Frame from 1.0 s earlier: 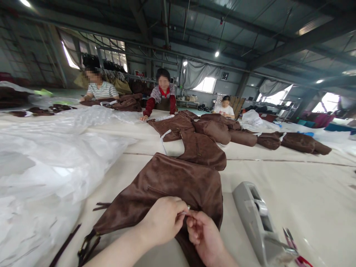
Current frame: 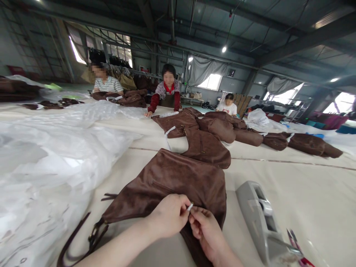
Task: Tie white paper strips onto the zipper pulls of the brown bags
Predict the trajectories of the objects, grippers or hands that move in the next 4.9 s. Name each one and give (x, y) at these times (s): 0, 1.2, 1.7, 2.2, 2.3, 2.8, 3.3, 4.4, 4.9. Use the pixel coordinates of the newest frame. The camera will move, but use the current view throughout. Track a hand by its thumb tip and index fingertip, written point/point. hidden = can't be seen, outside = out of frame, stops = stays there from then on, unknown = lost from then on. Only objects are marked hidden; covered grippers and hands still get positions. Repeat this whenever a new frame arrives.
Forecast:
brown leather shoulder bag: (179, 182) (176, 181) (180, 190) (180, 190) (180, 190) (187, 187) (190, 181) (175, 175) (169, 178)
rolled white paper strip: (190, 207) (181, 205) (174, 209) (174, 209) (174, 209) (186, 215) (183, 216) (178, 209) hidden
left hand: (187, 213)/(191, 214) (183, 211)/(178, 211) (157, 209)/(156, 194) outside (65, 213)/(69, 212) (187, 203)/(188, 203) (193, 205)/(192, 202) (188, 198)/(190, 198) (190, 203)/(192, 201)

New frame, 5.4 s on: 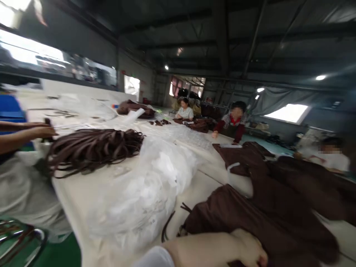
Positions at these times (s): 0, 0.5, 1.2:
brown leather shoulder bag: (245, 222) (248, 227) (261, 241)
left hand: outside/(258, 261) outside/(273, 254) (213, 247)/(213, 221)
right hand: (234, 233)/(236, 229) outside outside

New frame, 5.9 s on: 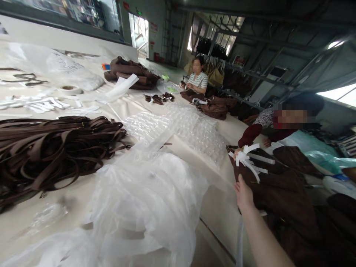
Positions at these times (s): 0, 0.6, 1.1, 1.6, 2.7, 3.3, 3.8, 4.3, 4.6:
brown leather shoulder bag: hidden (233, 261) (233, 261) (233, 261) hidden hidden outside hidden hidden

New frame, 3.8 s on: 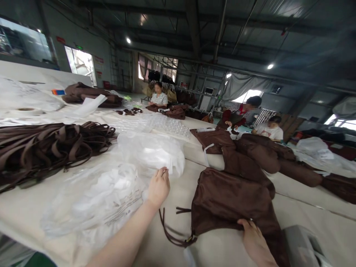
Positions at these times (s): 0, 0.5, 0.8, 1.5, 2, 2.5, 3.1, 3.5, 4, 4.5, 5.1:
brown leather shoulder bag: (234, 206) (234, 204) (234, 204) (229, 204) (232, 203) (228, 201) (229, 201) (229, 200) (231, 201) (231, 201) (237, 207)
long white paper strip: hidden (209, 249) (188, 250) (156, 239) (164, 226) (161, 247) (161, 250) (161, 242) outside outside outside
left hand: (167, 177)/(170, 172) (206, 224)/(215, 221) (207, 219)/(197, 221) (185, 225)/(176, 226) (189, 204)/(183, 206) (188, 246)/(181, 244) (189, 252)/(182, 248) (193, 237)/(185, 242) (203, 248)/(186, 252) (195, 254)/(178, 259) outside
right hand: (245, 230)/(237, 222) (220, 232)/(205, 229) (203, 234)/(197, 237) (195, 231)/(202, 241) (191, 232)/(193, 240) (213, 236)/(212, 239) (207, 227)/(205, 231) (203, 231)/(197, 231) (200, 234)/(203, 249) (193, 251)/(189, 264) (196, 239)/(198, 255)

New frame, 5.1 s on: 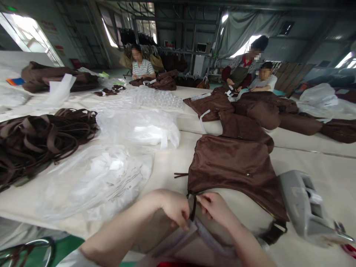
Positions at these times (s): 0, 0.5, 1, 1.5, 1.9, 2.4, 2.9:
brown leather shoulder bag: (234, 167) (242, 170) (244, 171) (244, 170) (246, 170) (237, 168) (234, 167)
long white paper strip: (172, 241) (181, 238) (183, 235) (184, 222) (180, 231) (172, 221) (166, 218)
left hand: (188, 235)/(174, 228) (195, 216)/(180, 231) (193, 202)/(185, 219) (188, 192)/(184, 204) (199, 187)/(195, 192) (181, 187)/(178, 194) (181, 189)/(178, 197)
right hand: (196, 198)/(199, 208) (191, 195)/(196, 206) (195, 193)/(200, 199) (194, 187)/(201, 193) unknown

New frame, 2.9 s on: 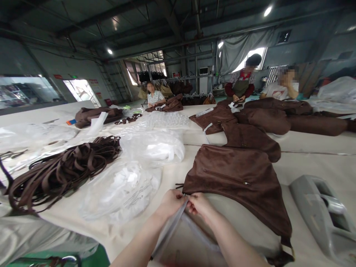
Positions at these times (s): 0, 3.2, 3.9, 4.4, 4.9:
brown leather shoulder bag: (234, 174) (228, 173) (222, 171) (225, 174) (229, 176)
long white paper strip: (171, 225) (186, 194) (184, 198) (174, 225) (183, 206)
left hand: (185, 197)/(183, 205) (185, 199)/(187, 203) (183, 194)/(186, 202) (186, 199)/(185, 203) (182, 204)/(186, 212)

